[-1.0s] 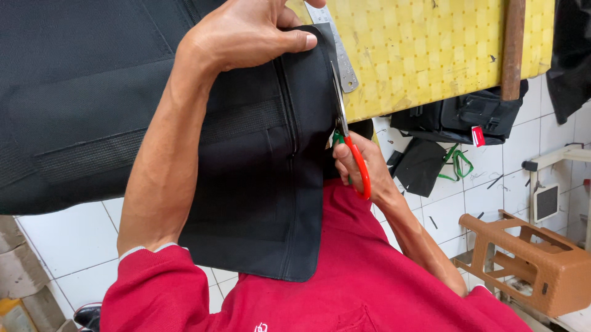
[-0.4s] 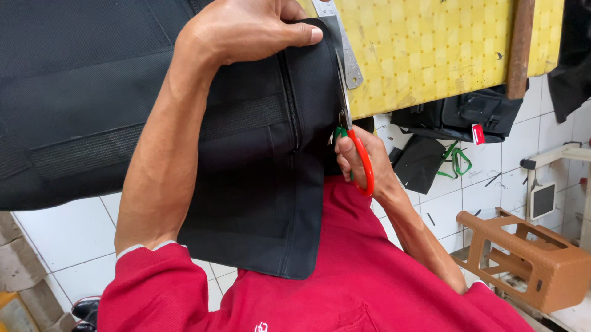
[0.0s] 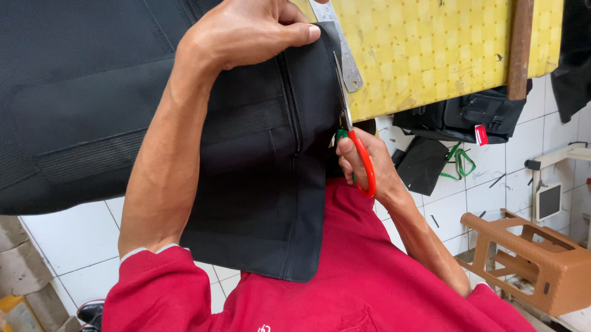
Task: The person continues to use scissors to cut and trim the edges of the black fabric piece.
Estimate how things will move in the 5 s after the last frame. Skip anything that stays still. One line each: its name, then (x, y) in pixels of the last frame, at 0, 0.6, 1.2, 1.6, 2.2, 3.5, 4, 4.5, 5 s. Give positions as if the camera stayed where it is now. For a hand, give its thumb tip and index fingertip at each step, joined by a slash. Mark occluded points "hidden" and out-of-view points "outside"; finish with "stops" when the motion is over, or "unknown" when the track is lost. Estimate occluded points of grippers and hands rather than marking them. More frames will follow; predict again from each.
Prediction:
scissors with red and green handles: (350, 131) (354, 127) (359, 120) (365, 117) (372, 109) (392, 96) (400, 89) (403, 76) (406, 69)
left hand: (316, 36)/(272, 42) (319, 40)/(330, 21) (322, 42)/(332, 33) (321, 44)/(332, 29) (323, 48)/(332, 28) (324, 56)/(335, 25) (325, 62)/(335, 27) (327, 68)/(336, 31) (326, 69)/(338, 35)
right hand: (342, 144)/(344, 161) (343, 143)/(353, 161) (351, 137)/(353, 155) (359, 133)/(362, 152) (363, 126)/(376, 148) (384, 118)/(409, 136) (398, 109)/(435, 118) (400, 102)/(442, 102) (401, 99)/(451, 90)

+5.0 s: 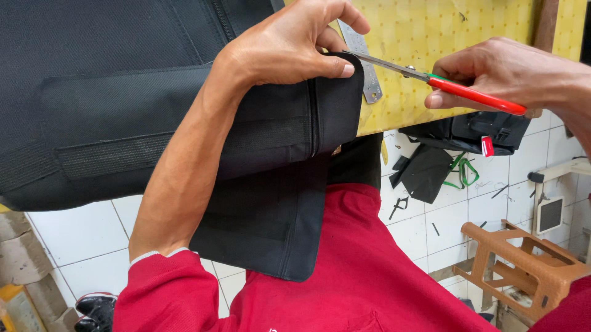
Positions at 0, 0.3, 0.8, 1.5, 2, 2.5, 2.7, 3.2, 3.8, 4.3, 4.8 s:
scissors with red and green handles: (428, 79) (449, 69) (386, 78) (419, 69) (454, 108) (484, 140) (445, 187) (357, 239) (340, 233) (328, 233) (325, 234)
black fabric panel with zipper: (229, 154) (231, 152) (230, 159) (257, 144) (249, 164) (258, 149) (259, 152) (256, 166) (255, 161) (255, 160) (259, 165)
left hand: (351, 76)/(366, 43) (344, 79)/(355, 43) (348, 82)/(358, 41) (186, 226)/(188, 218) outside (115, 218)/(168, 210) (319, 237)/(322, 222) (282, 196)/(289, 183) (287, 195)/(294, 184) stops
right hand: (422, 109)/(474, 102) (438, 100)/(464, 102) (348, 123)/(378, 95) (366, 107)/(394, 92) unknown

